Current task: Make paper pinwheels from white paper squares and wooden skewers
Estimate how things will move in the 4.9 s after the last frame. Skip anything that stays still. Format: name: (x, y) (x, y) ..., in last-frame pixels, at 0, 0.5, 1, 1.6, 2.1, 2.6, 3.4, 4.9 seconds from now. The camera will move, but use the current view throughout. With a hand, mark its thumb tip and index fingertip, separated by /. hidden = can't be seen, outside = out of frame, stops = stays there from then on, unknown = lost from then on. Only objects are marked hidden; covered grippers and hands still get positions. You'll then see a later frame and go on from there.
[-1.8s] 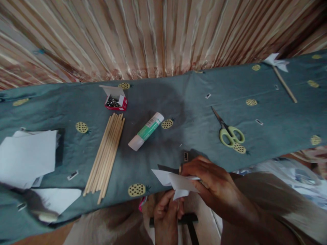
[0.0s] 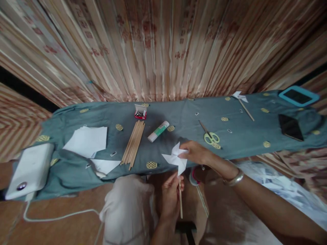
white paper pinwheel on wooden stick: (177, 161) (179, 161) (180, 162) (181, 163) (182, 162) (181, 161) (180, 161) (183, 146)
left hand: (182, 175)/(182, 172) (182, 179)/(182, 175) (185, 179)/(184, 176) (185, 179)/(185, 176) (186, 178)/(186, 176) (185, 177)/(186, 176) (186, 175)/(189, 176) (190, 166)/(188, 162)
right hand: (180, 156)/(179, 157) (180, 159)/(180, 157) (182, 158)/(181, 158) (183, 158)/(182, 158) (183, 154)/(182, 157) (183, 157)/(182, 158) (182, 157)/(183, 157) (212, 126)/(204, 128)

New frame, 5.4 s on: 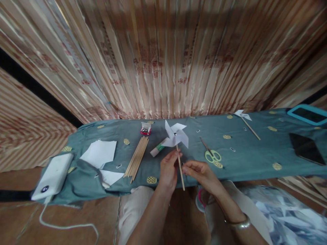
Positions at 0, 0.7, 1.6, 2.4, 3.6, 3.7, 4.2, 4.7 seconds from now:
white paper pinwheel on wooden stick: (175, 138) (177, 131) (188, 143) (184, 139) (184, 137) (184, 137) (186, 138) (186, 139)
left hand: (181, 151)/(180, 151) (182, 150)/(180, 149) (186, 163)/(185, 162) (184, 158)/(182, 157) stops
right hand: (182, 168)/(183, 172) (177, 159)/(180, 165) (202, 135)/(202, 133) (196, 140)/(197, 140) (184, 145)/(187, 151) (184, 145)/(187, 151) (207, 135)/(206, 139) (201, 137)/(201, 140)

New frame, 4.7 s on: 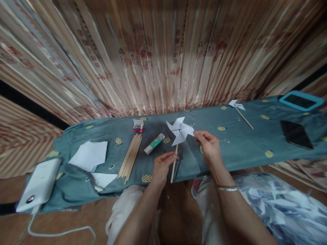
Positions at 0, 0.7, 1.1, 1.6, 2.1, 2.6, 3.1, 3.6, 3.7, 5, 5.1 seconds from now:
right hand: (194, 132)/(195, 134) (188, 136)/(189, 139) (185, 138)/(186, 141) (180, 140)/(182, 143) (178, 141)/(179, 145) (175, 142)/(177, 146) (190, 133)/(190, 140) (195, 132)/(195, 133) (195, 132)/(195, 134) (184, 139)/(186, 142) (183, 140)/(184, 142)

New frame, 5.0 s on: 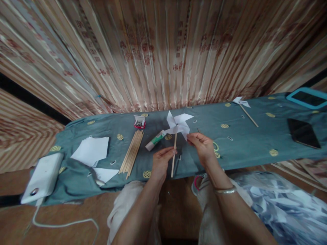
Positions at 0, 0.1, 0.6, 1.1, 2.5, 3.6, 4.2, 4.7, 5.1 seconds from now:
right hand: (186, 135)/(188, 139) (185, 136)/(187, 139) (182, 138)/(184, 140) (180, 139)/(181, 144) (198, 129)/(198, 131) (187, 136)/(189, 140) (181, 139)/(183, 143) (177, 140)/(180, 145) (175, 141)/(178, 147)

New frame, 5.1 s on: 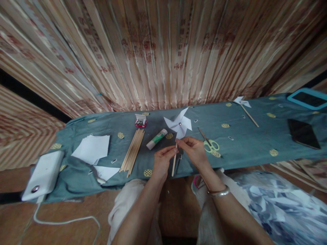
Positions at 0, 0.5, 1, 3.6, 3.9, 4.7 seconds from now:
white paper pinwheel on wooden stick: (180, 127) (180, 129) (198, 123) (233, 104) (232, 109) (232, 109)
left hand: (180, 149)/(177, 147) (180, 150)/(178, 148) (183, 151)/(182, 150) (183, 152)/(182, 153) stops
right hand: (176, 140)/(179, 146) (176, 147)/(177, 149) (191, 139)/(193, 141) (237, 112)/(241, 114) (242, 110)/(246, 112) (247, 117)/(249, 119)

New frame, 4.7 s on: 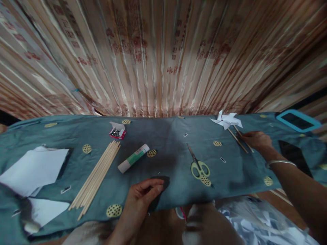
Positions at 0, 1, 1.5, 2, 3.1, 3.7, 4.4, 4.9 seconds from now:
white paper square: (35, 170) (35, 170) (35, 170) (35, 170) (35, 170) (36, 171) (59, 181) (160, 188)
left hand: (165, 186)/(164, 184) (162, 201)/(165, 197) unknown
right hand: (240, 136)/(242, 137) (212, 142)/(212, 140) (141, 174)/(140, 170) (146, 167)/(144, 163) (146, 166)/(144, 163) (145, 168)/(144, 164) (153, 175)/(154, 161) (176, 200)/(171, 178)

